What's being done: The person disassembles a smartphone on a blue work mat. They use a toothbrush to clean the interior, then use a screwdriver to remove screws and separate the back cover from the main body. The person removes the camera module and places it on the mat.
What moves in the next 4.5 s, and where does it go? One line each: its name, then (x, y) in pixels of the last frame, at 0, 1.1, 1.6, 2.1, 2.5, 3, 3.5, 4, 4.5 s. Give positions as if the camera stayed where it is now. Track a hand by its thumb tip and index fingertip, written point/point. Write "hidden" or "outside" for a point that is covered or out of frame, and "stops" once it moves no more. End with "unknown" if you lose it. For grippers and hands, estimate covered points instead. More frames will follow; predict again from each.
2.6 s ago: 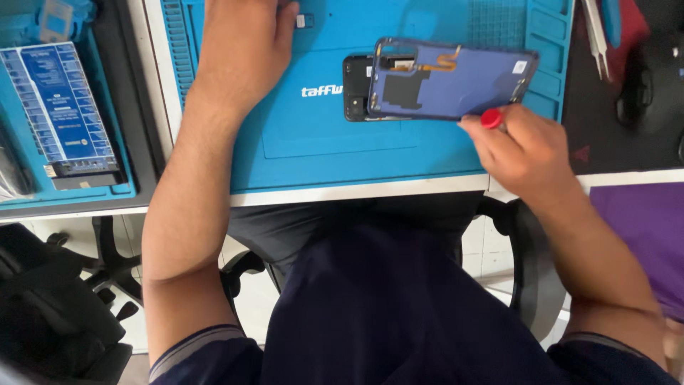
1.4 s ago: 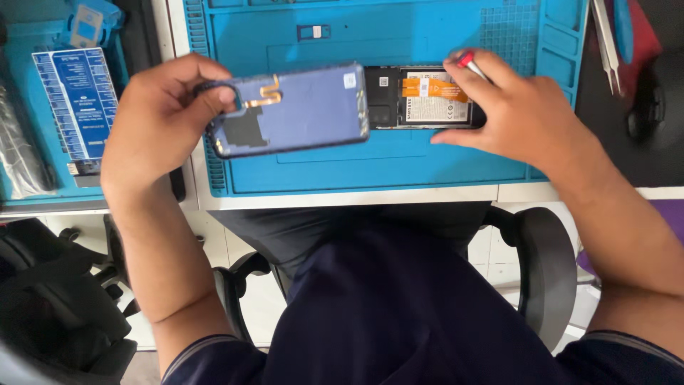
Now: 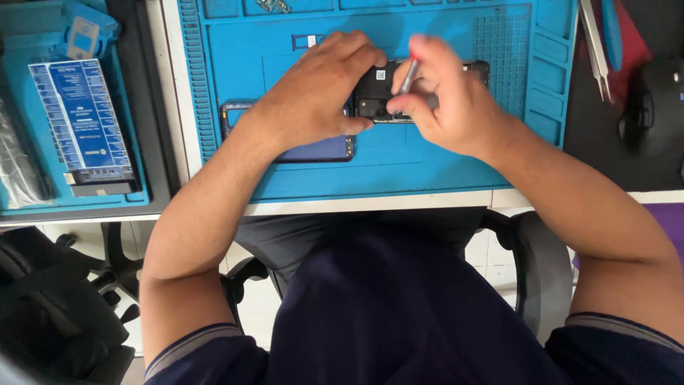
red-capped screwdriver: (408, 79) (409, 88) (403, 90) (420, 77) (416, 81) (453, 47) (447, 38) (427, 49) (385, 83)
left hand: (365, 126)/(380, 64) (385, 130)/(399, 106) (388, 126)/(399, 106) (378, 101)/(392, 91) (354, 78)/(387, 68) (375, 80)/(371, 74) (337, 74)/(338, 64) (352, 87)/(354, 84) (319, 24)/(320, 15)
right hand: (392, 110)/(408, 65) (408, 114)/(400, 105) (392, 110)/(386, 99) (416, 80)/(421, 60) (412, 84)/(411, 68) (452, 51)/(497, 8) (441, 43)/outside (425, 51)/(454, 7) (383, 87)/(389, 49)

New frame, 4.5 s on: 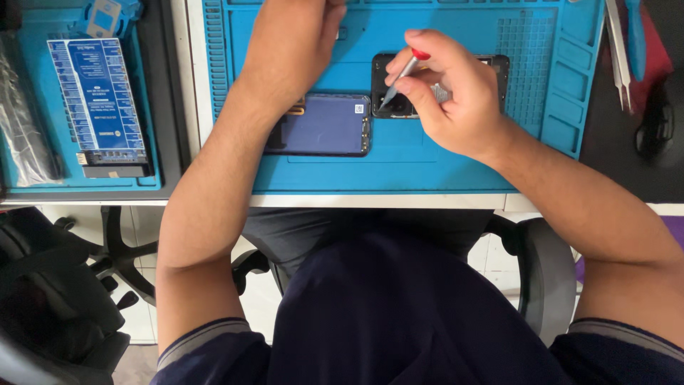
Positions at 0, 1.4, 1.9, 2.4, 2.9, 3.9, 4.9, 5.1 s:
red-capped screwdriver: (402, 77) (384, 95) (374, 97) (373, 99) (370, 101) (373, 103) (425, 58) outside
left hand: (335, 14)/(337, 5) (367, 111)/(378, 93) (372, 119)/(372, 100) (372, 118)/(374, 101) (369, 120)/(374, 101) (368, 118)/(371, 103) (372, 106)/(368, 100) (371, 109)/(366, 103)
right hand: (399, 81)/(409, 42) (382, 105)/(379, 88) (381, 100)/(378, 85) (387, 102)/(379, 90) (386, 102)/(377, 86) (394, 103)/(380, 87) (428, 59)/(448, 16) (485, 18)/outside

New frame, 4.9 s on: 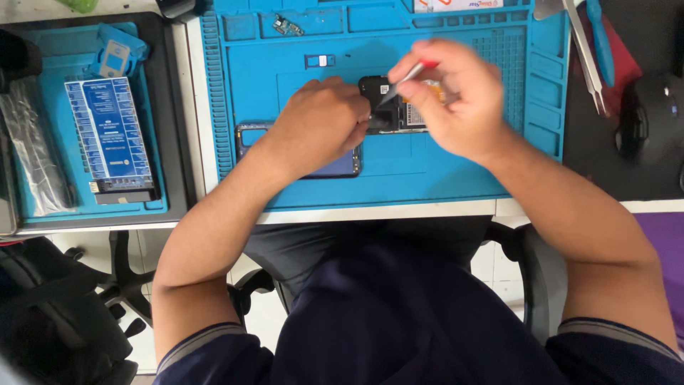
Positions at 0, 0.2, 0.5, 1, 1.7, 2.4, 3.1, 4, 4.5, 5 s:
red-capped screwdriver: (403, 83) (472, 24) (428, 64) (411, 101) (401, 41) (389, 48) (374, 59) (371, 58) (366, 64) (363, 63)
left hand: (360, 127)/(356, 123) (359, 131)/(354, 125) (358, 133)/(354, 127) (351, 136)/(355, 129) (341, 131)/(339, 117) (309, 72)/(311, 59) (350, 91)/(358, 61) (359, 97)/(364, 82) (364, 98)/(363, 80) (363, 96)/(363, 71)
right hand: (406, 84)/(420, 47) (454, 46)/(445, 29) (431, 81)/(420, 76) (424, 85)/(419, 85) (405, 44)/(388, 17) (391, 49)/(401, 28) (373, 77)/(377, 43) (373, 62)/(366, 47) (370, 66)/(358, 52) (367, 68)/(354, 56)

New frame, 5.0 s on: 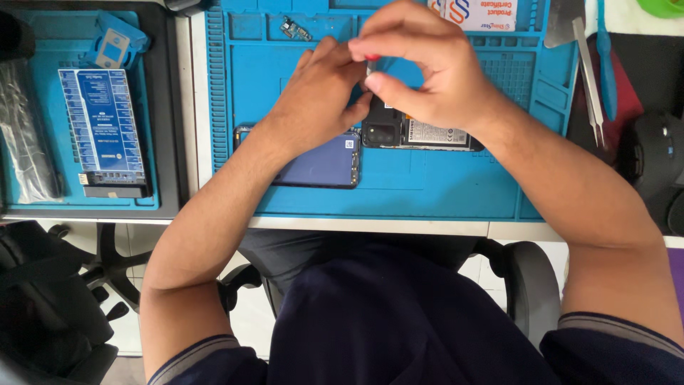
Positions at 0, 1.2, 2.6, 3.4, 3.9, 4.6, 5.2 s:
smartphone main body: (423, 121) (423, 123) (424, 121) (421, 116) (439, 120) (434, 108) (392, 115)
red-capped screwdriver: (370, 70) (386, 52) (472, 47) (490, 65) stops
metal tweezers: (590, 82) (590, 82) (590, 82) (590, 82) (579, 79) (582, 40) (521, 37)
black motherboard cover: (382, 121) (382, 121) (382, 121) (382, 121) (392, 109) (392, 92) (386, 93)
left hand: (365, 101)/(367, 75) (363, 105)/(361, 92) (374, 153)/(395, 84) (377, 151)/(396, 76) (389, 119)/(400, 73) (397, 101)/(400, 75) (401, 100)/(396, 82)
right hand: (373, 74)/(361, 61) (385, 57)/(378, 31) (424, 98)/(412, 97) (481, 82)/(491, 37) (563, 86)/(593, 62) (638, 14)/(612, 5) (482, 55)/(513, 34)

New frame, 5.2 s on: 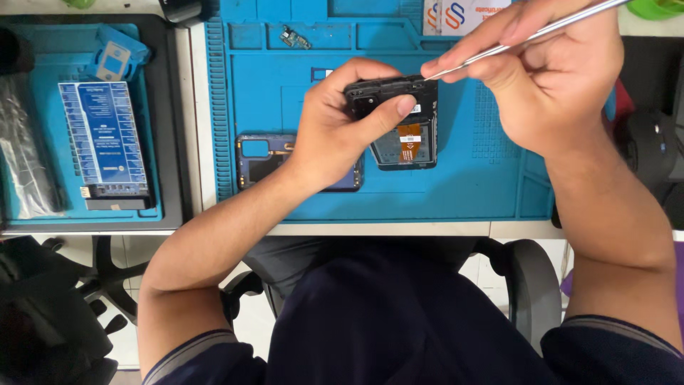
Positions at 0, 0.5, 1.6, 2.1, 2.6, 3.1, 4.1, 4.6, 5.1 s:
smartphone main body: (398, 120) (406, 118) (403, 119) (407, 121) (408, 114) (416, 116) (407, 108) (402, 114) (404, 124)
metal tweezers: (529, 38) (585, 37) (559, 125) (496, 38) (493, 53) (517, 82) (547, 88) stops
black motherboard cover: (393, 98) (407, 93) (403, 90) (412, 96) (412, 88) (417, 108) (403, 94) (404, 97) (554, 53)
left hand: (407, 105)/(402, 87) (423, 117)/(417, 74) (421, 120)/(417, 68) (418, 118)/(408, 69) (418, 105)/(406, 73) (422, 120)/(419, 80) (407, 103)/(407, 49) (403, 86)/(399, 49) (401, 83)/(405, 38)
right hand: (488, 59)/(516, 39) (481, 56)/(502, 47) (463, 77)/(462, 85) (483, 28)/(480, 32) (440, 97)/(451, 82) (451, 110)/(457, 93) (518, 87)/(532, 53) (419, 130)/(421, 73) (521, 94)/(550, 47)

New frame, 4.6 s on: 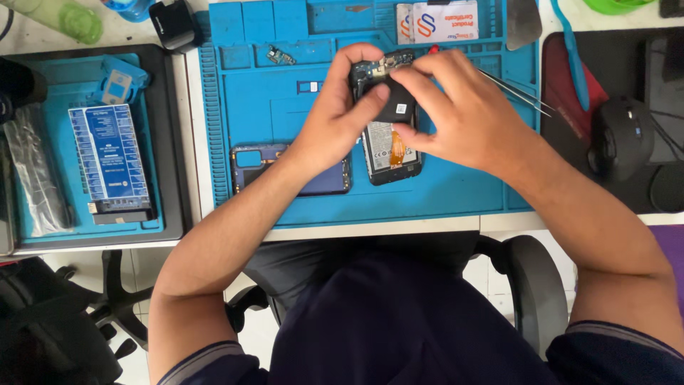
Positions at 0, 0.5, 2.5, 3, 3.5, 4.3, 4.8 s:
smartphone main body: (387, 118) (389, 126) (395, 134) stops
black motherboard cover: (387, 102) (522, 51) (500, 32) stops
small clear plastic bag: hidden hidden (255, 3) outside outside (322, 43) (330, 42)
right hand: (404, 131)/(399, 77) (496, 90)/(517, 46) unknown

